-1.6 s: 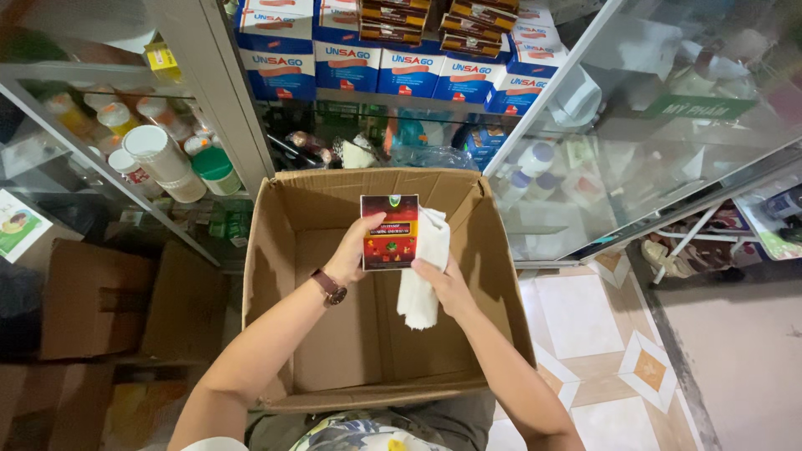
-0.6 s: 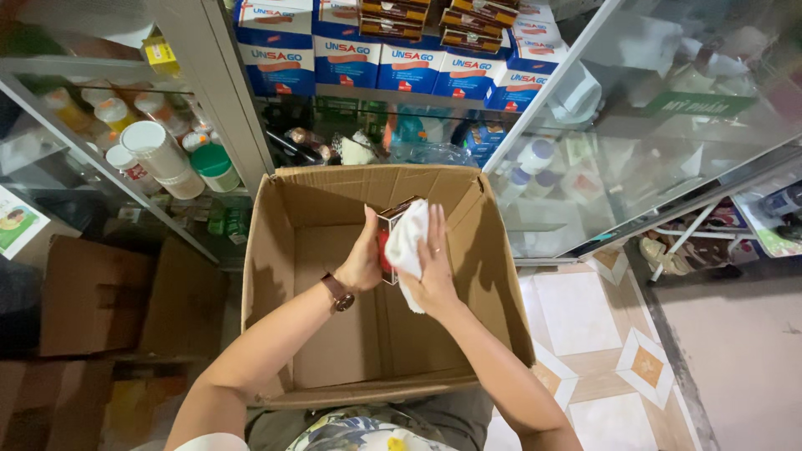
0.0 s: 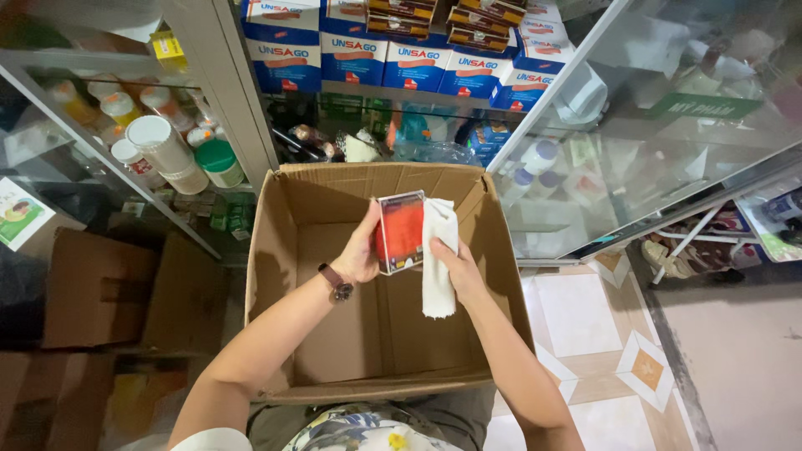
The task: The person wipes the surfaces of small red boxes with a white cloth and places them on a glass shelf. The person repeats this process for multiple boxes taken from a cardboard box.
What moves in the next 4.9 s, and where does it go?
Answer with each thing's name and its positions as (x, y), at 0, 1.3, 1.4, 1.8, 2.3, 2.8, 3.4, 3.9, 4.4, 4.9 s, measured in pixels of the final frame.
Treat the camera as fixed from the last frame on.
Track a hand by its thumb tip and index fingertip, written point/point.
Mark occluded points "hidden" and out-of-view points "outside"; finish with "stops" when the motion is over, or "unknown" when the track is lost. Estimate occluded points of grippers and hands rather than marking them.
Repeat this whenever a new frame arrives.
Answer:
small red box: (402, 232) (383, 186) (384, 188) (428, 222) (435, 212) (440, 207) (410, 40) outside outside outside
white cloth: (439, 257) (418, 265) (436, 256) (454, 253) (460, 251) (463, 246) (452, 247) (449, 255) stops
left hand: (371, 202)/(413, 207) (363, 188)/(351, 161) (374, 196)/(357, 159) (404, 242)/(421, 233) (392, 231)/(406, 200) (412, 226)/(416, 214) (377, 89)/(376, 64) outside outside (404, 13)/outside
right hand: (435, 242)/(428, 229) (410, 261)/(417, 231) (433, 247)/(435, 226) (466, 224)/(445, 224) (462, 230)/(454, 225) (460, 230)/(470, 211) (447, 234)/(452, 220) (443, 241)/(446, 221) stops

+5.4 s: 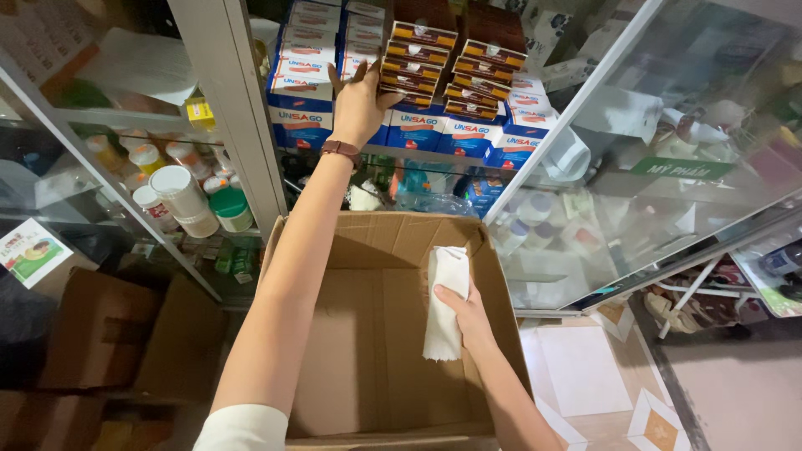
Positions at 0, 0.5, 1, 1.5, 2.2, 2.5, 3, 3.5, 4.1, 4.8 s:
left hand: (398, 93)/(380, 62) (412, 92)/(398, 67) (447, 121)/(469, 90) (480, 133)/(507, 96) (492, 93)/(519, 66) (496, 88)/(513, 72) (489, 105)/(503, 88) (420, 28)/outside (423, 52)/(391, 25) (443, 178)/(445, 166)

